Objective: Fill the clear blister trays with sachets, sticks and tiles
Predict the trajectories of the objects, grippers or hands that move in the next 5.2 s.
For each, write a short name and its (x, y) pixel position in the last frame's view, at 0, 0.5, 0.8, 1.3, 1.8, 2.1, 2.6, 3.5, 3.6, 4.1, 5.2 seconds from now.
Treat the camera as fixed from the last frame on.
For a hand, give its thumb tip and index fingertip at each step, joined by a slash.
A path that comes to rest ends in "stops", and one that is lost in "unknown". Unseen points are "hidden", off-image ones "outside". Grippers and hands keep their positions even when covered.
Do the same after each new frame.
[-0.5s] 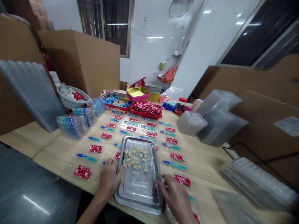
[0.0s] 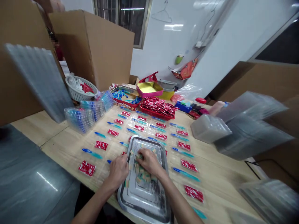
handful of small beige-green tiles: (141, 159) (149, 168) (151, 170) (148, 176) (151, 180) (148, 182) (147, 175) (144, 173) (143, 171) (148, 173) (149, 170)
left hand: (125, 163)/(128, 161) (146, 169)/(147, 167) (150, 171)/(149, 170) (147, 170)/(143, 171) (151, 181)/(145, 174) (149, 182)/(145, 180) (146, 170)/(142, 168) (140, 177)/(145, 172) (140, 173)/(143, 168) (147, 169)/(144, 170) (145, 175)/(149, 173)
right hand: (140, 158)/(137, 155) (147, 170)/(148, 163) (148, 173)/(148, 164) (150, 172)/(150, 167) (150, 175)/(147, 170) (148, 181)/(147, 181) (152, 178)/(148, 175) (150, 165)/(142, 163) (149, 165)/(144, 165) (150, 171)/(148, 171) (150, 161)/(147, 158)

